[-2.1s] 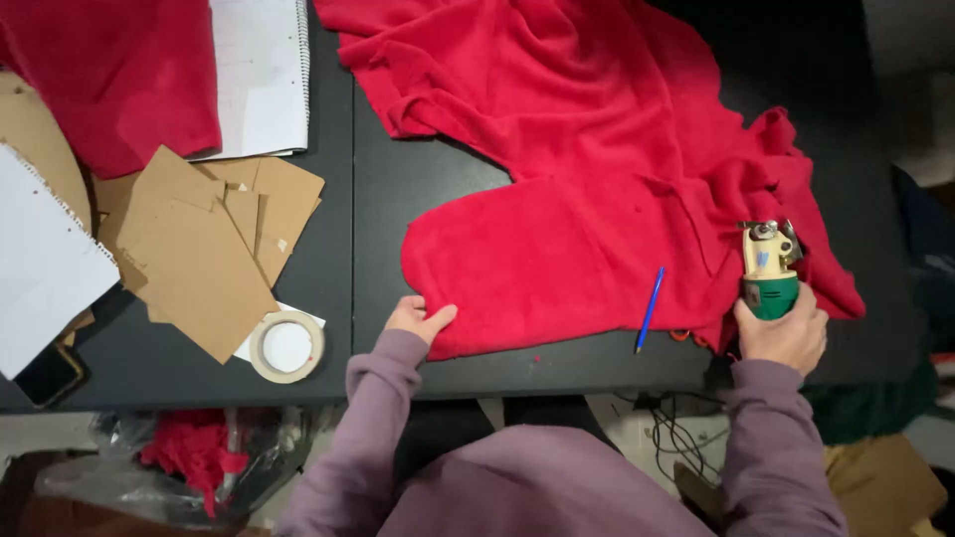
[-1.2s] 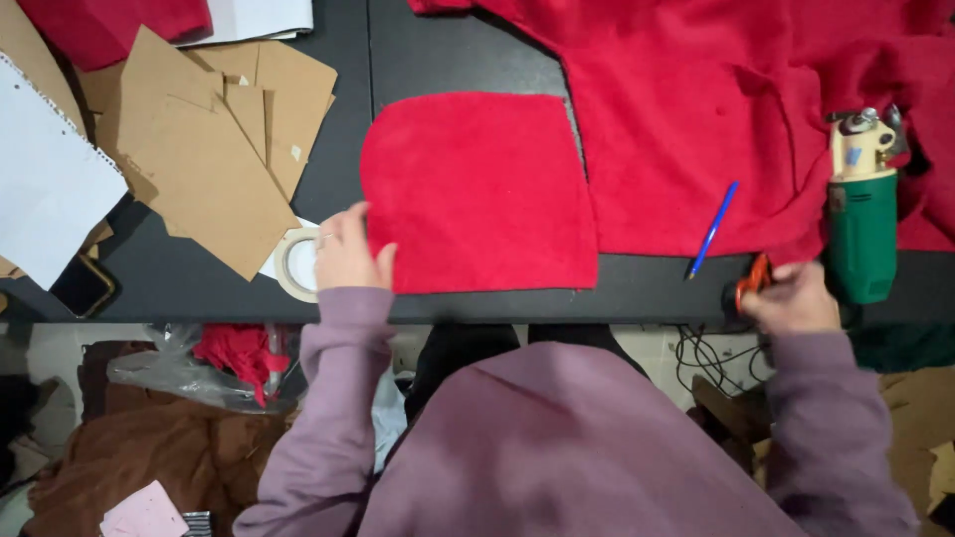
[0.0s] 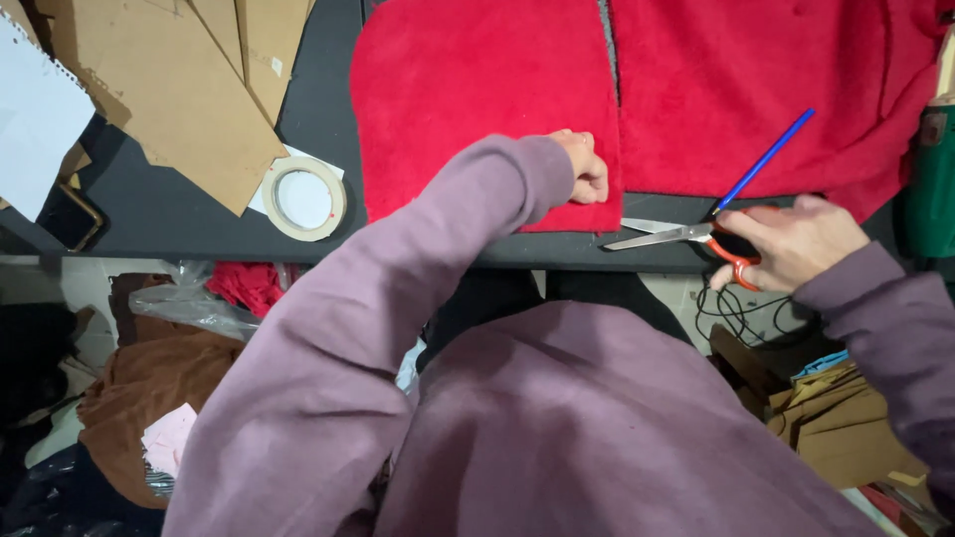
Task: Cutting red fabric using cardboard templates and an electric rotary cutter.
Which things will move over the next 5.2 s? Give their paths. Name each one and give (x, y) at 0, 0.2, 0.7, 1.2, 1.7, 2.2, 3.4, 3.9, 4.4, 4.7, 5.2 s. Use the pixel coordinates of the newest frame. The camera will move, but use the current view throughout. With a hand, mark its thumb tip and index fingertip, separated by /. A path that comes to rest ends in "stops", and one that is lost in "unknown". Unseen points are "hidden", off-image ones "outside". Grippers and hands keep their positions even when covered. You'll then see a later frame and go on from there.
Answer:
rounded red fabric piece: (486, 97) (492, 94) (489, 101) (498, 98) (501, 94) (509, 100) (513, 93) (517, 90) (523, 83) (524, 89) (522, 93)
orange-handled scissors: (695, 234) (673, 223) (647, 235) (639, 229) (606, 232) (609, 231) (542, 226) (516, 228) (480, 226) (475, 230) (456, 238)
left hand: (588, 198)/(594, 197) (596, 188)/(609, 197) (591, 189)/(609, 199) (594, 186)/(620, 197) (588, 180)/(618, 193) (512, 188)/(518, 194) (512, 176)/(525, 182) (518, 181)/(531, 186) (519, 171)/(533, 177) stops
right hand: (723, 275)/(726, 214) (700, 252)/(698, 201) (679, 264)/(680, 225) (675, 259)/(673, 216) (642, 255)/(640, 223) (624, 270)/(634, 218) (577, 251)/(568, 212) (551, 264)/(537, 216) (517, 262)/(505, 218) (509, 261)/(500, 220) (489, 271)/(481, 227)

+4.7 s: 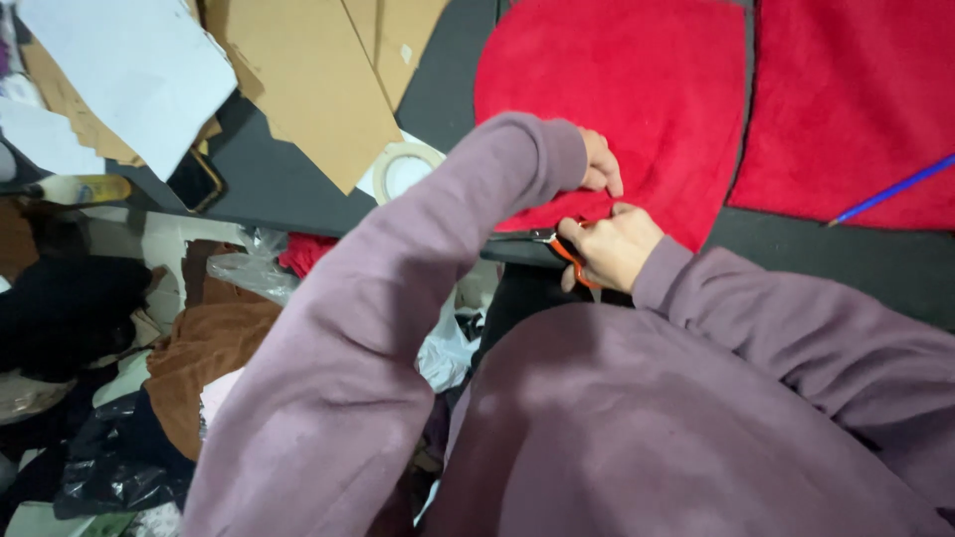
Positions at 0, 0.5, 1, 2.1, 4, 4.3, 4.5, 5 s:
rounded red fabric piece: (615, 104) (613, 108) (593, 106) hidden (804, 57) (735, 95) (564, 32) (523, 34)
orange-handled scissors: (545, 236) (524, 242) (560, 262) hidden hidden hidden (889, 61) (889, 61)
stack of cut red fabric pieces: hidden hidden outside outside (516, 30) outside outside outside
left hand: (600, 186)/(618, 194) (594, 184)/(614, 196) (571, 169)/(592, 159) outside outside outside outside outside
right hand: (575, 270)/(573, 229) (553, 278)/(552, 234) (596, 288)/(584, 251) unknown

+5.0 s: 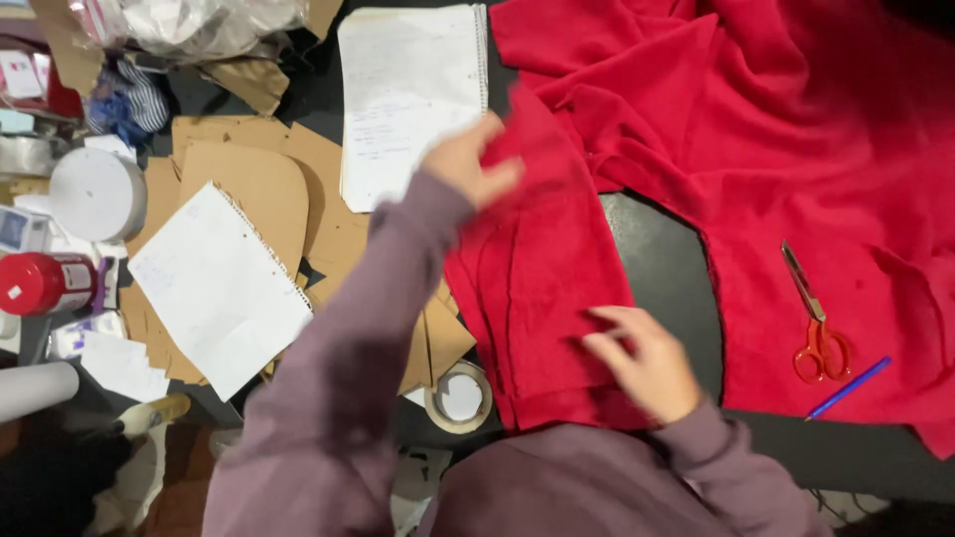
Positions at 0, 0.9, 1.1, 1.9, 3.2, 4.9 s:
orange-handled scissors: (815, 316) (815, 316) (815, 316) (815, 316) (665, 243) hidden
stack of cut red fabric pieces: (534, 246) (440, 126) (382, 86) (371, 224) stops
large red fleece fabric: (783, 164) (783, 164) (783, 164) (779, 189) (760, 158) outside
blue pen: (849, 388) (849, 388) (849, 388) (849, 388) (730, 296) hidden
left hand: (523, 185)/(501, 162) (407, 147)/(379, 112) (374, 141)/(317, 96) (552, 145)/(549, 149) (669, 267)/(649, 247) (809, 209)/(816, 188)
right hand: (589, 347)/(593, 319) (843, 386)/(852, 375) (948, 428)/outside outside (689, 333)/(684, 324) unknown

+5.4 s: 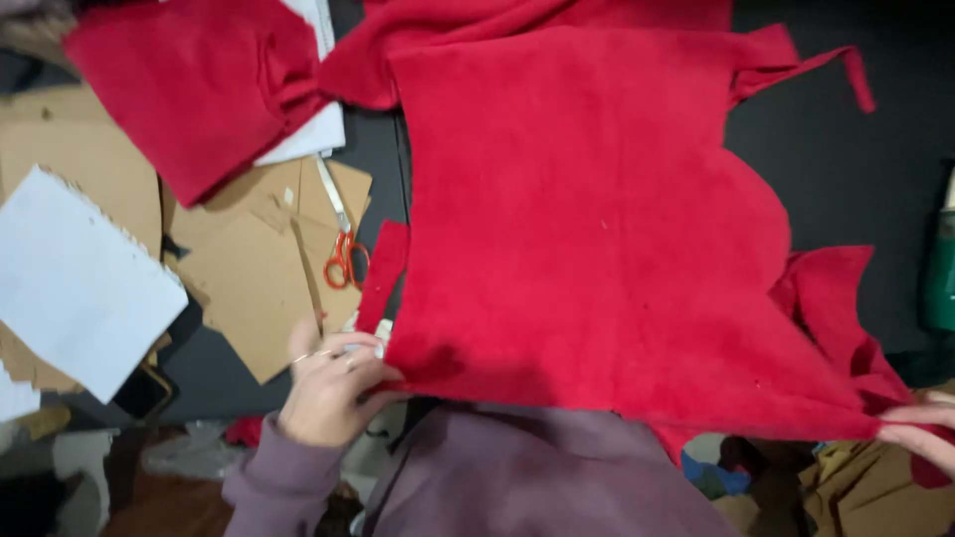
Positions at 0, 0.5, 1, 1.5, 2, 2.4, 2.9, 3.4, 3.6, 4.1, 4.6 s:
large red fleece fabric: (589, 201) (558, 193) (530, 177) (528, 158) (385, 150) stops
blue pen: hidden hidden (827, 141) (698, 205) (708, 199) (574, 219) (592, 218) (590, 206) (576, 211) (577, 233) (577, 243)
loose white notebook sheet: (78, 283) (78, 283) (78, 283) (78, 283) (78, 283) outside outside outside (18, 507) outside outside
rounded cardboard template: (82, 186) (82, 186) (82, 186) (82, 186) (82, 186) outside outside outside outside outside outside
cardboard sleeve template: hidden hidden hidden hidden hidden hidden hidden (2, 282) (2, 282) (101, 244) outside
left hand: (396, 391)/(394, 376) (376, 277)/(376, 270) (363, 224)/(351, 192) (363, 178)/(348, 174) (289, 342)/(289, 337) (211, 370)/(202, 368) (187, 355)/(166, 349) (204, 389)/(134, 382) (283, 367)/(226, 375) (168, 263)/(154, 256) outside
right hand: (888, 428)/(879, 422) (822, 191)/(816, 203) (750, 171)/(772, 134) (644, 220)/(652, 228) (682, 161)/(675, 173) (489, 199)/(478, 209) (505, 196)/(497, 207) (499, 184)/(496, 195) (484, 196)/(482, 205) (484, 217)/(478, 221) (475, 226)/(470, 232)

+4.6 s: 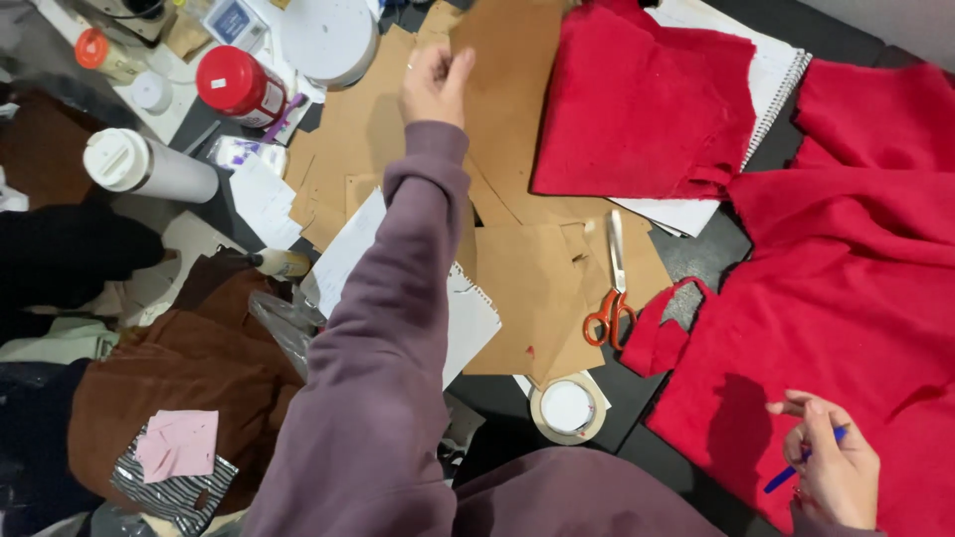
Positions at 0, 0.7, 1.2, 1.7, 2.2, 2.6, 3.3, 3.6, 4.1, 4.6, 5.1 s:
blue pen: (804, 461) (804, 468) (791, 455) (783, 452) (777, 450) (762, 439) (752, 447) (744, 440) outside outside outside
cardboard sleeve template: (504, 75) (385, 43) (325, 63) (321, 51) (937, 406) stops
cardboard bodice template: hidden (496, 159) (496, 159) (496, 159) (503, 170) (508, 157) (507, 81) hidden outside outside outside
left hand: (466, 57)/(459, 67) outside (205, 33)/(192, 25) (207, 46)/(167, 44) (452, 155)/(437, 140) (474, 128)/(476, 132) outside (581, 171)/(618, 105) (784, 492)/(802, 475) (782, 533)/(779, 506) (732, 494)/(730, 483)
right hand: (817, 405)/(796, 398) (818, 414)/(794, 408) (802, 399)/(781, 396) (790, 396)/(770, 390) (779, 396)/(757, 389) (762, 388)/(742, 381) (749, 394)/(729, 384) (743, 419)/(754, 362) outside outside outside

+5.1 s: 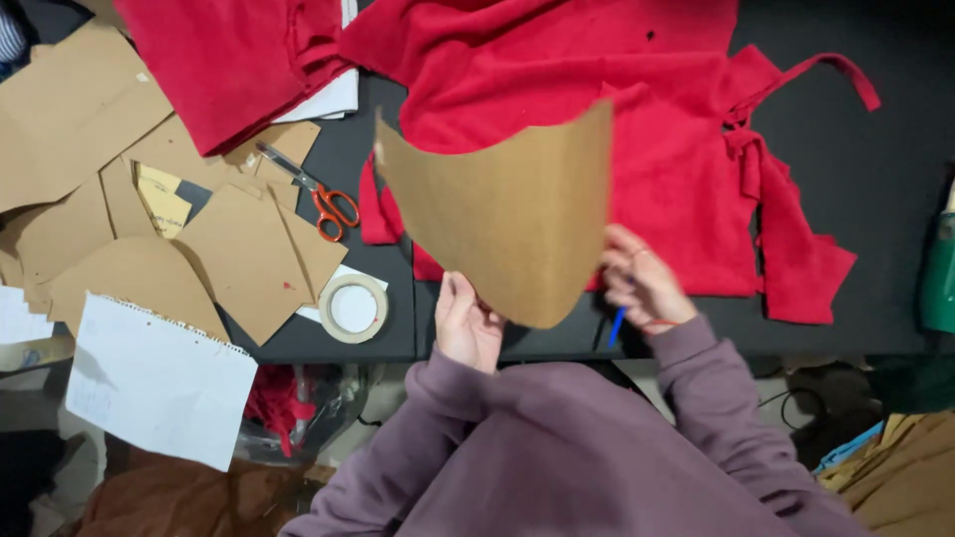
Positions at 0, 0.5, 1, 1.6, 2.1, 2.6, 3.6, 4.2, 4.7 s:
large red fleece fabric: (627, 104) (627, 104) (627, 104) (627, 104) (627, 104) (627, 104) (627, 104) outside outside
blue pen: (621, 316) (757, 328) (757, 323) (755, 301) (757, 307) (756, 308) (781, 200) (735, 220) (811, 197)
cardboard bodice template: (504, 212) (602, 239) (590, 238) (572, 237) (569, 238) (577, 244) (579, 231) (574, 216) (574, 216)
left hand: (455, 279)/(463, 271) (451, 287)/(451, 277) (441, 284)/(438, 279) (436, 282)/(426, 285) (427, 280)/(422, 281) (434, 286)/(427, 280) (446, 192)/(450, 178) (618, 274)/(647, 220) (610, 243)/(625, 202)
right hand: (637, 251)/(613, 229) (748, 290)/(753, 275) (746, 290)/(746, 281) (723, 295)/(733, 290) (719, 297)/(731, 291) (727, 304)/(734, 296) (761, 203)/(762, 187) (718, 224)/(719, 207) (782, 189)/(794, 168)

